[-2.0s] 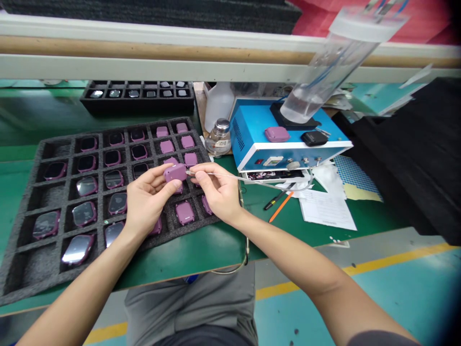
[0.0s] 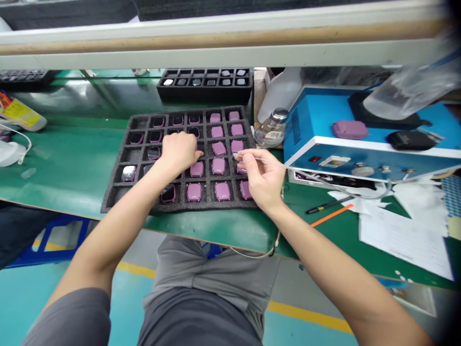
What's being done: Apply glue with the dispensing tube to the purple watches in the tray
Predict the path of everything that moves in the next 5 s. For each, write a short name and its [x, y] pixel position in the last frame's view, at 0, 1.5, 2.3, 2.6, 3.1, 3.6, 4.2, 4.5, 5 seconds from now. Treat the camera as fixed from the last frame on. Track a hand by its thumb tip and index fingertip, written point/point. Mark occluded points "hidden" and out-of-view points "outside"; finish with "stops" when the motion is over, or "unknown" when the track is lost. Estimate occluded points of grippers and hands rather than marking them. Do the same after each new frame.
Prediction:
clear glue dispensing tube: [290, 169] [297, 170] [295, 169] [296, 169] [296, 165] [298, 166] stops
left hand: [200, 154]/[194, 148] [240, 161]/[235, 145] stops
right hand: [244, 155]/[240, 156] [254, 150]/[247, 148] [253, 150]/[247, 148] [253, 151]/[248, 148] [253, 149]/[247, 147] stops

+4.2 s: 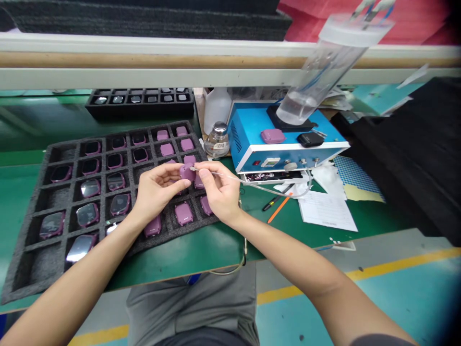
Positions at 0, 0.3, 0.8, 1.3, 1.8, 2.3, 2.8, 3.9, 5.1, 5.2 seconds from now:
purple watch: [187, 174] [186, 174] [186, 173] [163, 159] [142, 177] stops
purple watch: [140, 155] [140, 155] [140, 155] [147, 154] [154, 153] [159, 153] [175, 167] [182, 168] stops
left hand: [196, 186]/[185, 168] [196, 187]/[186, 168] [196, 187]/[186, 168] [167, 168]/[156, 150] [144, 163]/[138, 158] [158, 155]/[156, 143] [185, 170]/[177, 158] [192, 175]/[186, 163] stops

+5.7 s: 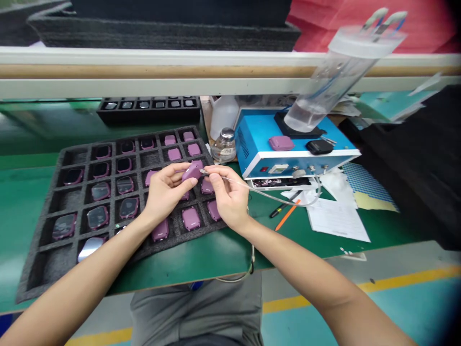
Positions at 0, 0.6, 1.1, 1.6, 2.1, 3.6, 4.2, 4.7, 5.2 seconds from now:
clear glue dispensing tube: [254, 190] [256, 185] [246, 195] [247, 196] [248, 193] [251, 191] [251, 188] [260, 179] [256, 186]
purple watch: [192, 172] [192, 164] [186, 184] [186, 182] [187, 179] [150, 153] [152, 160] stops
purple watch: [148, 143] [148, 143] [148, 143] [148, 143] [148, 143] hidden hidden [179, 157] [194, 172]
left hand: [203, 181]/[195, 167] [198, 176]/[189, 163] [197, 190]/[194, 175] [200, 190]/[195, 174] [199, 187]/[194, 172] [155, 157]/[152, 147] [150, 144]/[147, 142] [179, 158]/[177, 153] [199, 175]/[190, 168]
right hand: [213, 176]/[208, 173] [209, 169]/[202, 167] [206, 183]/[205, 181] [209, 181]/[206, 180] [209, 179]/[204, 178] [210, 179]/[204, 177] [209, 176]/[204, 176] [217, 173]/[211, 173] [218, 175]/[211, 173]

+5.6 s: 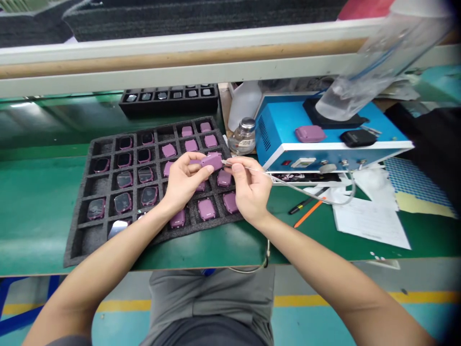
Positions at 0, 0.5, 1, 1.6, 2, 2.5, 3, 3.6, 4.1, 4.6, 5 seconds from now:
purple watch: [212, 161] [211, 162] [212, 161] [212, 162] [211, 161] [211, 160] [211, 161] [210, 161] [209, 164] [163, 135] [165, 136]
left hand: [218, 167]/[207, 160] [218, 167]/[206, 161] [218, 167]/[207, 161] [218, 169]/[207, 161] [219, 169]/[207, 161] [220, 167]/[206, 159] [218, 169]/[205, 160] [218, 169]/[205, 160] [219, 174]/[200, 163] [168, 133]/[166, 131] [151, 179]/[151, 173]

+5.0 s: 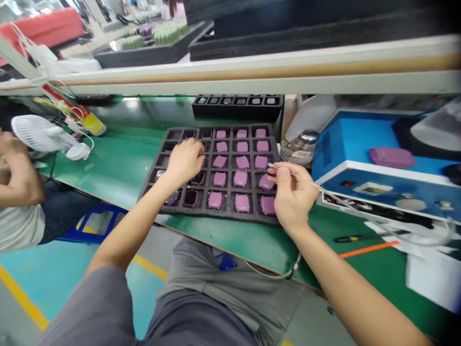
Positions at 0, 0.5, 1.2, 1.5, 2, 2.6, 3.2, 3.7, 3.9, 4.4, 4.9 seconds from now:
clear glue dispensing tube: [323, 190] [326, 190] [330, 187] [329, 187] [329, 188] [328, 187] [335, 187] [335, 187] [334, 187] [332, 187] [330, 189]
purple watch: [191, 198] [215, 183] [258, 157] [262, 161] [263, 161] [262, 162] [265, 158] [266, 158] [265, 158] [266, 158] [258, 158]
left hand: [208, 161]/[208, 157] [218, 181]/[226, 170] [264, 164]/[259, 150] [270, 169]/[258, 162] [271, 171]/[259, 162] [272, 173]/[259, 163] [269, 170]/[257, 159] [269, 171]/[256, 160] [270, 172]/[257, 160] [271, 172]/[257, 160] [264, 167]/[251, 152]

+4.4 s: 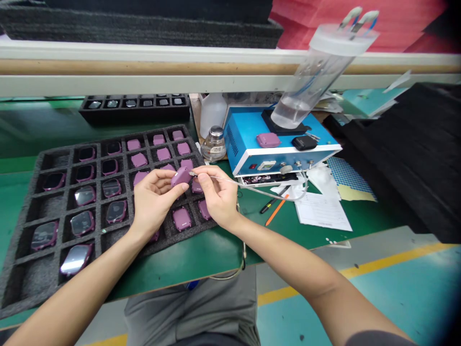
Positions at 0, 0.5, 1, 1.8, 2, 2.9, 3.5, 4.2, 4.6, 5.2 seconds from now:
purple watch: [180, 177] [171, 181] [110, 262] [112, 245] [113, 241] stops
purple watch: [116, 211] [116, 211] [116, 211] [178, 172] [188, 180] stops
left hand: [193, 187]/[177, 176] [185, 184]/[167, 169] [129, 250]/[116, 238] [182, 176]/[176, 163] [193, 183]/[186, 173] stops
right hand: [201, 175]/[194, 174] [201, 181]/[196, 180] [203, 185]/[197, 182] [204, 178]/[197, 177] [205, 178]/[198, 177] [202, 181]/[196, 180] stops

